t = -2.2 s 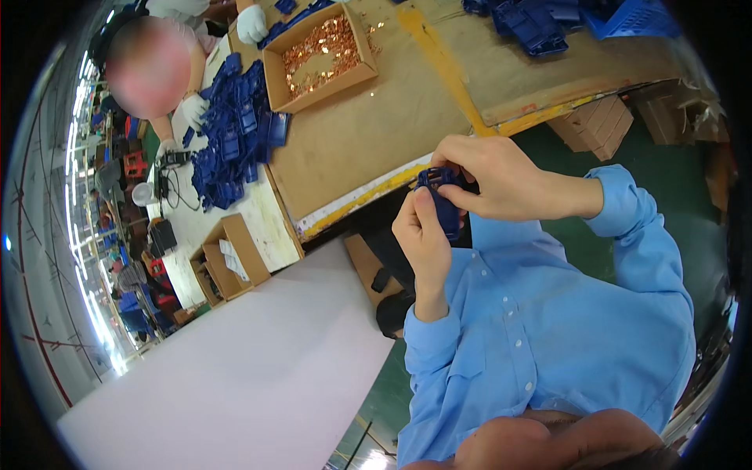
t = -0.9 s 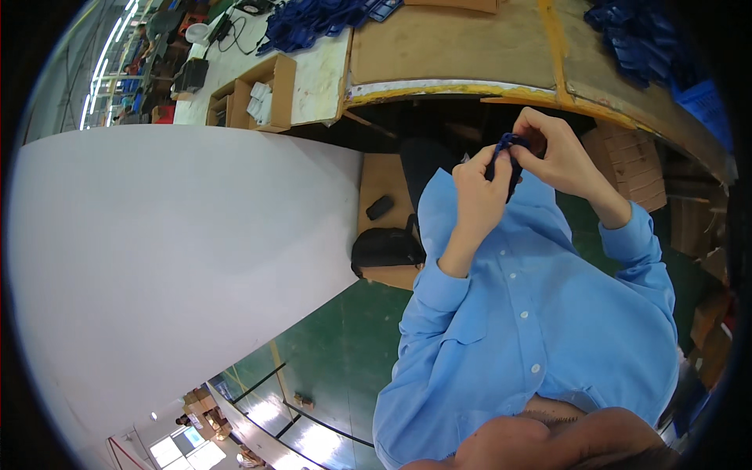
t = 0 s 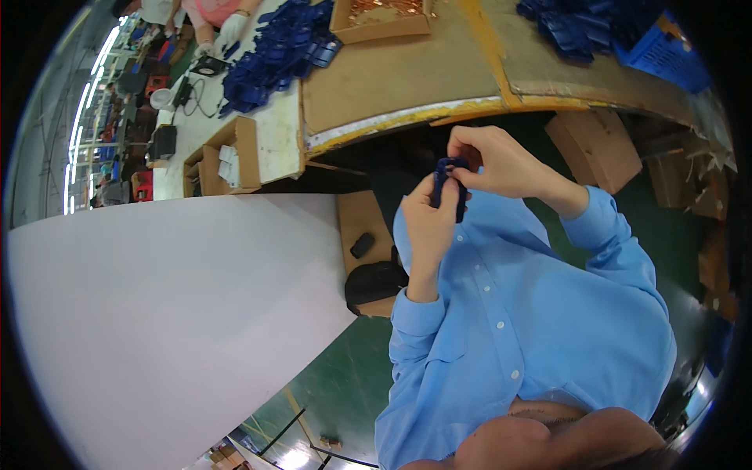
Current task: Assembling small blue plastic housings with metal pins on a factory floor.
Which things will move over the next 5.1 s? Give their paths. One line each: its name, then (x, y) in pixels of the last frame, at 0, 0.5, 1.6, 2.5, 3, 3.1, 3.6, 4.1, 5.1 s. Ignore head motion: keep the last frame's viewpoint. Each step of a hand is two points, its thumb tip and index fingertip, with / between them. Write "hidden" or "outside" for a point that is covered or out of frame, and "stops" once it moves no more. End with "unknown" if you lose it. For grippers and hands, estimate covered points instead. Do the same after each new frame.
blue plastic housing: (450, 187) (448, 160) (412, 129) (255, 46) hidden hidden hidden hidden hidden
blue plastic housing: hidden hidden hidden hidden outside (384, 32) (356, 145) (368, 155) (375, 124)
left hand: (453, 178)/(459, 172) (450, 153)/(457, 153) (413, 123)/(418, 125) (260, 45)/(248, 42) (328, 61)/(325, 59) (346, 69)/(364, 68) (344, 131)/(350, 127) (360, 142)/(370, 140) (373, 116)/(371, 105)
right hand: (459, 174)/(463, 160) (454, 148)/(460, 137) (421, 123)/(423, 109) (495, 2)/outside (450, 2)/outside (405, 57)/(390, 48) (374, 3)/(364, 1) (388, 8)/(389, 7) (388, 98)/(386, 94)

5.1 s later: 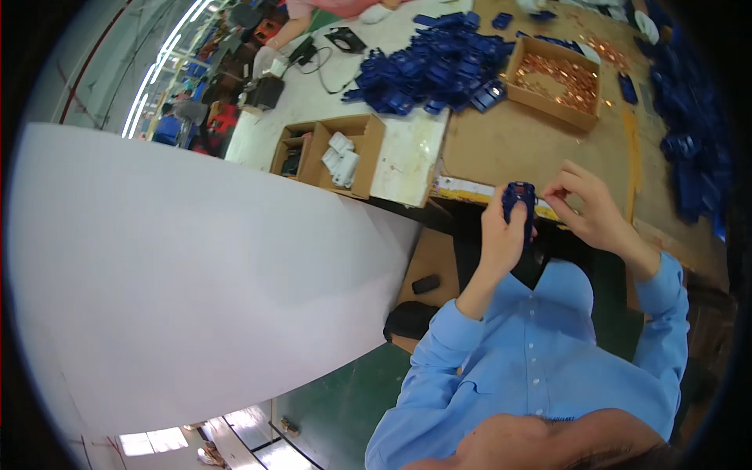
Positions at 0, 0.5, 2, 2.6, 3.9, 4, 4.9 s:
blue plastic housing: (519, 209) (522, 216) (532, 220) (537, 213) (548, 220) (547, 219) (548, 211)
small copper pin: (541, 197) (525, 203) (534, 209) hidden hidden hidden hidden
left hand: (522, 202)/(522, 188) (523, 217)/(525, 198) (533, 215)/(539, 207) (537, 211)/(540, 202) (549, 218)/(554, 207) (549, 217)/(553, 206) (551, 202)/(554, 202)
right hand: (551, 200)/(552, 196) (536, 216)/(534, 210) (545, 212)/(553, 198) (547, 207)/(554, 193) (561, 216)/(569, 204) (560, 215)/(567, 203) (559, 205)/(564, 195)

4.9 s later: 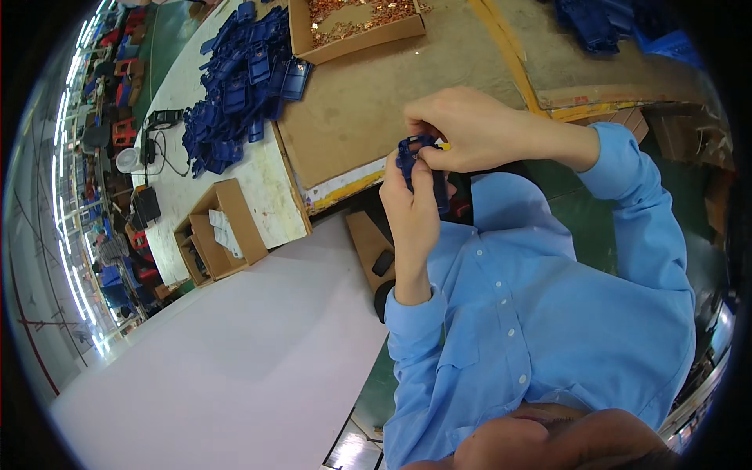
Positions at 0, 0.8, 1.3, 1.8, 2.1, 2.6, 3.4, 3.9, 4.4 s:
blue plastic housing: (422, 168) (433, 195) (425, 188) (427, 174) (345, 129) (197, 117) hidden hidden hidden
blue plastic housing: hidden hidden hidden hidden hidden hidden hidden (417, 184) (383, 210)
left hand: (419, 157)/(427, 148) (429, 189)/(441, 182) (428, 187)/(433, 175) (430, 176)/(424, 153) (331, 129)/(293, 104) (199, 111)/(191, 119) (340, 157)/(309, 140) (437, 188)/(412, 174) (395, 215)/(390, 193)
right hand: (430, 154)/(432, 136) (437, 183)/(446, 163) (437, 185)/(444, 166) (432, 157)/(442, 148) (436, 62)/(438, 60) outside (493, 0)/outside (392, 131)/(402, 128) (342, 13)/(347, 4)

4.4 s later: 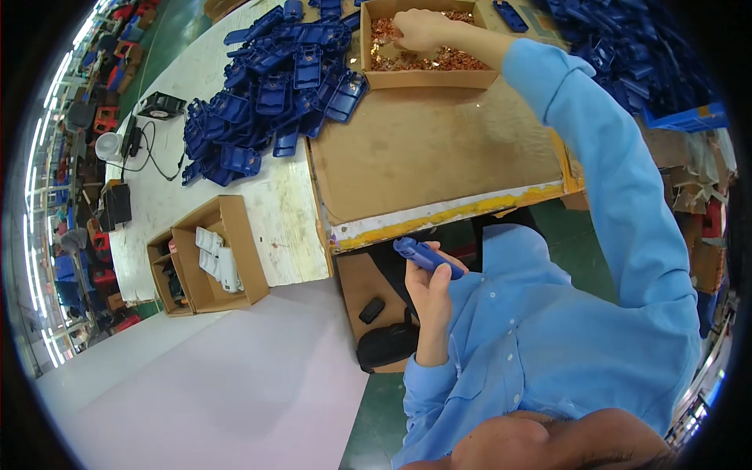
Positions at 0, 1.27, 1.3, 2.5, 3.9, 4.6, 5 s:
blue plastic housing: (428, 258) (456, 250) (460, 252) (484, 285) (492, 271) stops
left hand: (445, 265)/(433, 241) (469, 254)/(450, 215) (474, 256)/(456, 216) (482, 287)/(479, 254) (492, 263)/(490, 248) stops
right hand: (400, 42)/(405, 34) (491, 197)/(497, 198) (499, 213)/(505, 214) (485, 268)/(492, 250) (504, 259)/(505, 244) (498, 259)/(496, 242) (499, 258)/(497, 242)

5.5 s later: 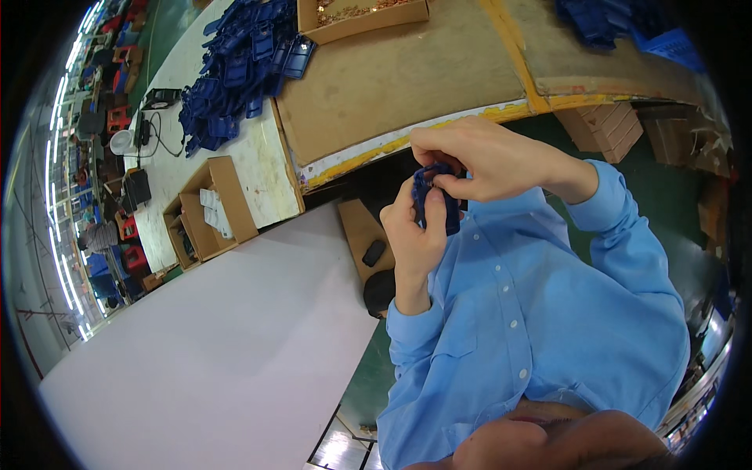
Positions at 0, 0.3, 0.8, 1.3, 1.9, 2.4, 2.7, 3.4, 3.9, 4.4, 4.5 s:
blue plastic housing: (436, 195) (434, 199) (434, 205) (430, 201) (369, 139) (204, 105) (210, 119) hidden hidden hidden hidden
blue plastic housing: hidden hidden hidden hidden hidden hidden hidden outside (379, 174) (356, 159) (350, 153)
left hand: (436, 188)/(439, 174) (435, 192)/(439, 180) (434, 195)/(441, 182) (429, 191)/(433, 185) (366, 149)/(367, 148) (206, 92)/(198, 104) (220, 106)/(197, 119) (295, 201)/(276, 192) (413, 161)/(366, 140) (352, 161)/(357, 132) (342, 154)/(351, 128)
right hand: (445, 183)/(439, 163) (444, 188)/(438, 168) (443, 192)/(440, 172) (436, 189)/(433, 171) (436, 103)/(445, 98) (443, 85)/(458, 96) (524, 65)/(536, 82) outside (381, 163)/(392, 162) (361, 1)/(360, 1) (365, 2)/(364, 1)

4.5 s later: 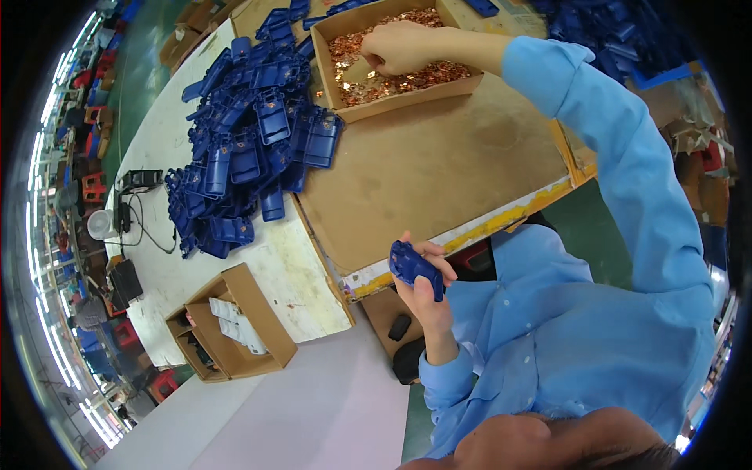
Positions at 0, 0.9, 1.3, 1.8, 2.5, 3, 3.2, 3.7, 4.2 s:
blue plastic housing: (416, 269) (435, 274) (480, 277) (521, 297) (528, 286) (520, 286) (523, 283) (522, 279) (527, 283)
small copper pin: hidden hidden hidden (518, 288) (534, 276) hidden hidden hidden hidden
left hand: (416, 278)/(403, 233) (409, 284)/(417, 236) (448, 289)/(469, 248) (502, 310)/(504, 254) (513, 292)/(503, 244) (514, 293)/(500, 244) (517, 286)/(506, 244) (517, 276)/(502, 247) (520, 275)/(510, 245)
right hand: (385, 66)/(382, 65) (399, 78)/(400, 75) (508, 290)/(508, 284) (528, 289)/(532, 287) (547, 275)/(554, 268) (530, 277)/(531, 264) (527, 269)/(529, 253) (529, 270)/(530, 248) (537, 273)/(532, 259)

